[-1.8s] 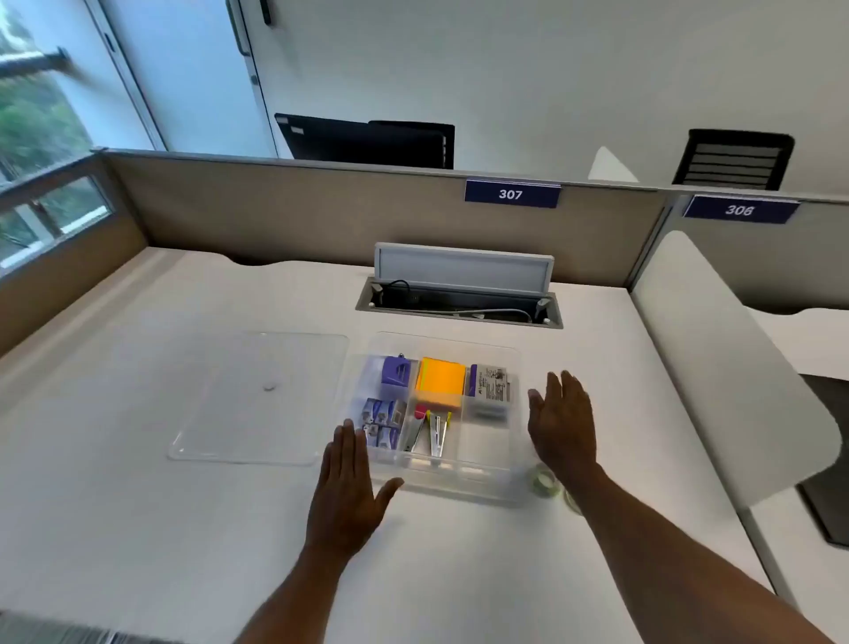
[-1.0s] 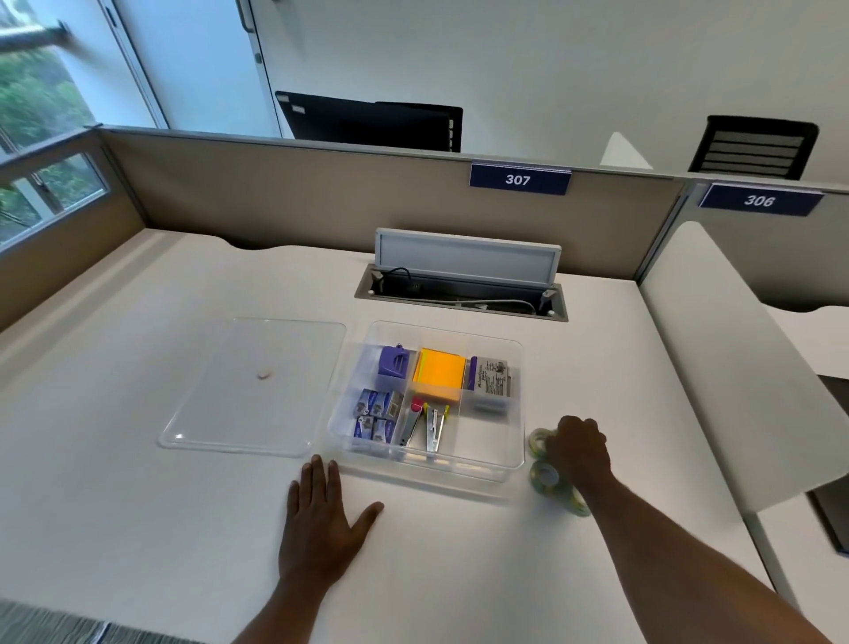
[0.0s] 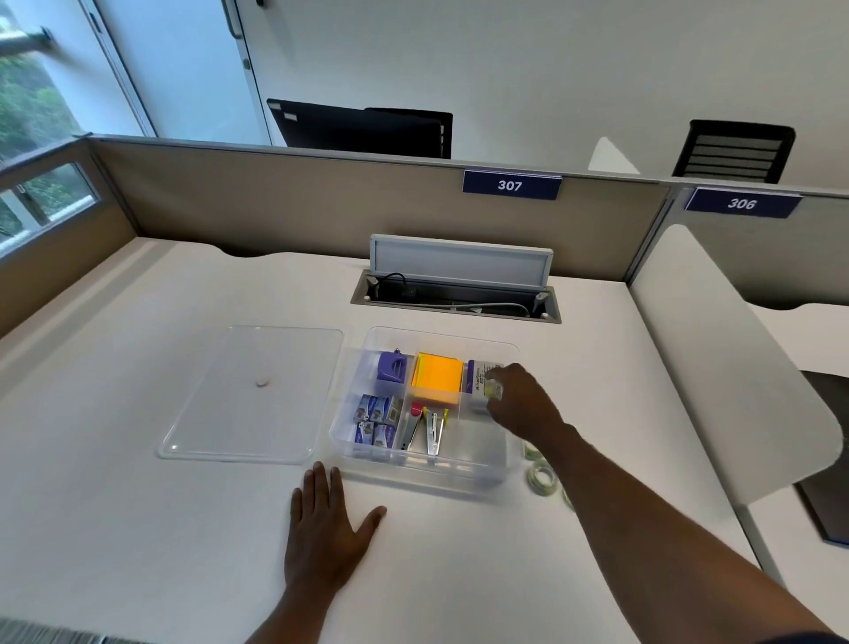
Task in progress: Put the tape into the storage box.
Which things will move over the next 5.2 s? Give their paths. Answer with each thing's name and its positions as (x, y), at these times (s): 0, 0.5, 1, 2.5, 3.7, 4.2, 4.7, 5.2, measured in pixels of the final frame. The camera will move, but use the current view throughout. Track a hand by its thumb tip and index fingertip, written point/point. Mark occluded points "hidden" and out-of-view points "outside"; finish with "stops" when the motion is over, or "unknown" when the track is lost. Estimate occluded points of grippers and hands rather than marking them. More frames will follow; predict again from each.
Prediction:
small clear tape roll: (492, 389) (469, 423) (460, 421) (457, 444) stops
small clear tape roll: (532, 449) (532, 449) (532, 449) (479, 409) (466, 429) stops
small clear tape roll: (541, 478) (541, 478) (541, 478) (541, 478) (542, 476) (544, 437) (486, 418) (490, 428)
left hand: (378, 506)/(329, 467) (379, 505)/(349, 468) stops
right hand: (493, 403)/(487, 378) (476, 428)/(474, 412) (480, 407)/(481, 401) (486, 424)/(481, 397) (542, 465)/(540, 447) (544, 442)/(544, 423) (487, 428)/(479, 401) (517, 414)/(511, 392)

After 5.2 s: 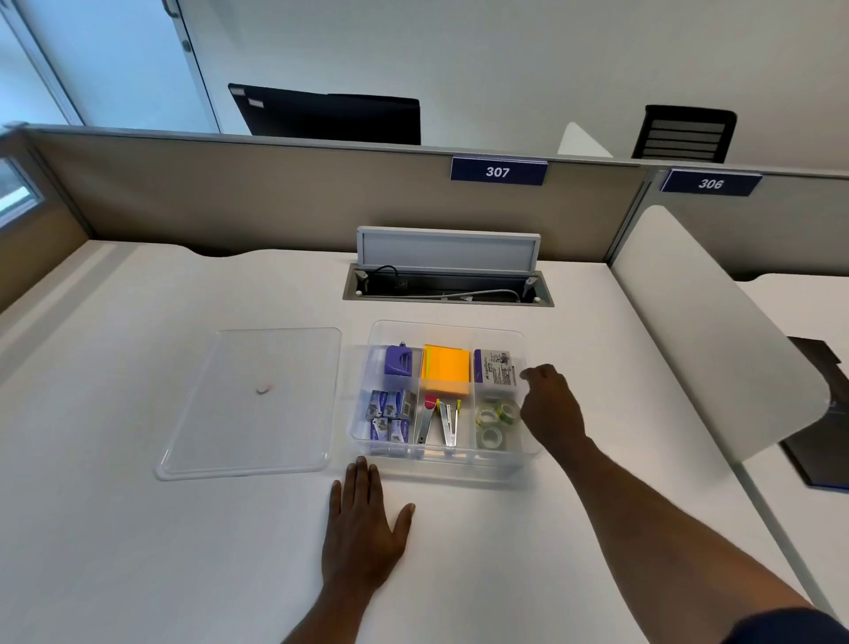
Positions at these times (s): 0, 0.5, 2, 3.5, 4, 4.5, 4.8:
right hand: (535, 398)/(525, 377) (556, 457)/(590, 457) (530, 387)/(530, 386) (487, 420)/(481, 422) (506, 396)/(503, 394) (496, 407)/(497, 400) (491, 410)/(484, 407)

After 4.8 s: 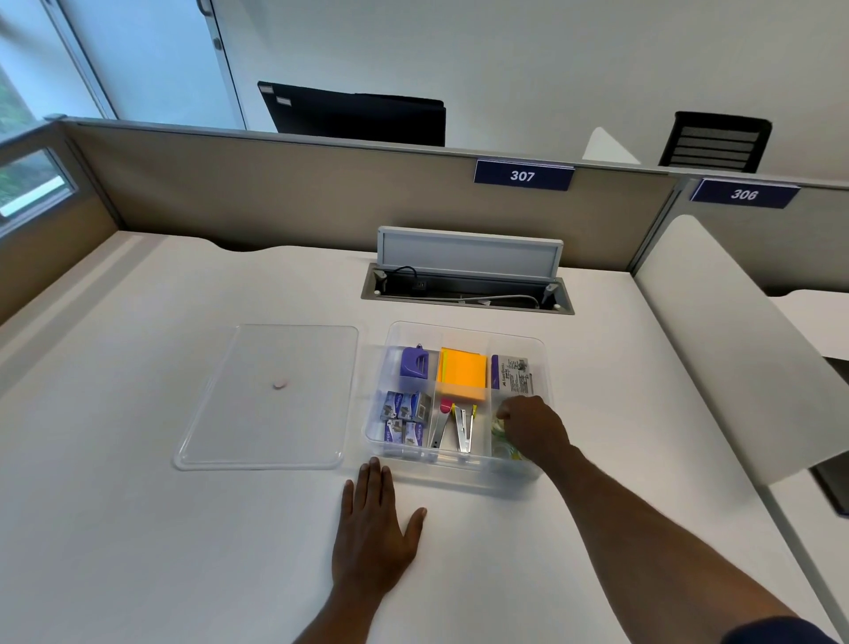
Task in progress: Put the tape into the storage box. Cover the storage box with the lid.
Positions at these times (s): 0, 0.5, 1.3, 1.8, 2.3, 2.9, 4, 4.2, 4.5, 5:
left hand: (419, 509)/(383, 465) (419, 511)/(384, 471) (422, 508)/(384, 462) (421, 509)/(384, 464) (421, 508)/(384, 463) (419, 509)/(383, 465) (420, 508)/(384, 464) (420, 506)/(383, 464) (344, 467)/(308, 469) (258, 445)/(258, 473)
right hand: (508, 418)/(500, 414) (499, 425)/(507, 402) (484, 426)/(500, 408) (493, 420)/(508, 407) (509, 454)/(512, 423) (500, 428)/(511, 404) (502, 420)/(512, 409) (502, 386)/(512, 382) (447, 358)/(459, 343) (339, 340)/(352, 330)

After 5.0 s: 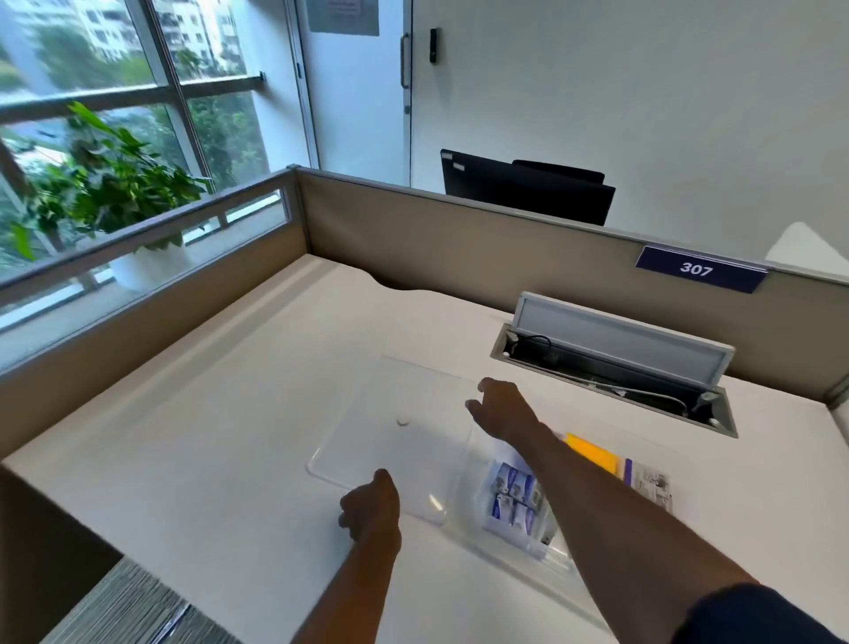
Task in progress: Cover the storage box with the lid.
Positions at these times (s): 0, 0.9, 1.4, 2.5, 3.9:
clear plastic lid: (401, 432) (396, 423) (415, 357) (556, 399) (595, 485)
left hand: (380, 478)/(372, 503) (345, 424)/(335, 430) (360, 371)/(352, 381) (517, 402)/(485, 382) (504, 457)/(494, 464)
right hand: (472, 400)/(484, 392) (451, 413)/(454, 418) (486, 341)/(481, 340) (647, 419)/(627, 426) (701, 520)/(700, 531)

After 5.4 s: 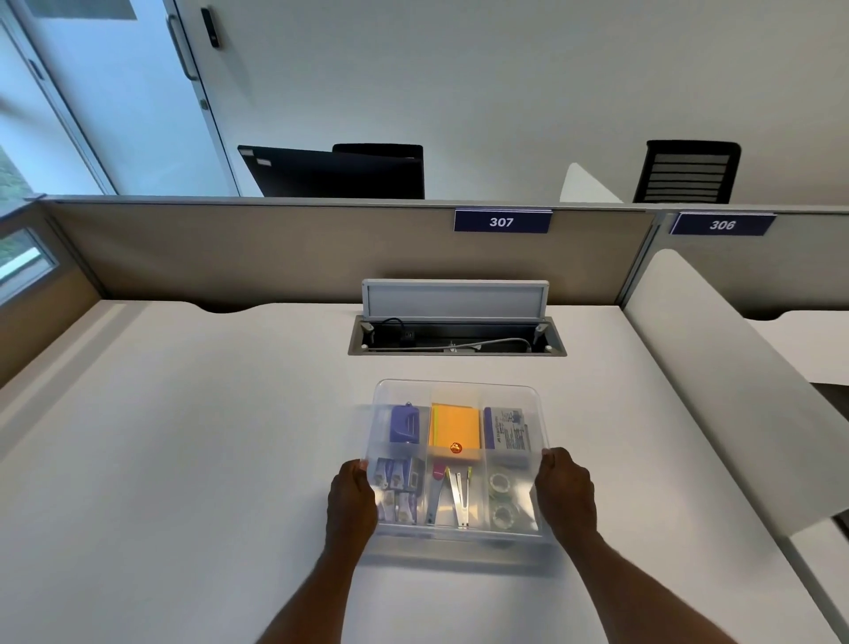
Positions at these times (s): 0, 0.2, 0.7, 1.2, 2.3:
left hand: (357, 468)/(365, 468) (357, 467)/(366, 469) (366, 409)/(368, 432) (373, 391)/(374, 394) (390, 378)/(367, 372)
right hand: (551, 453)/(549, 467) (547, 452)/(547, 466) (541, 414)/(542, 441) (522, 380)/(519, 389) (514, 377)/(527, 379)

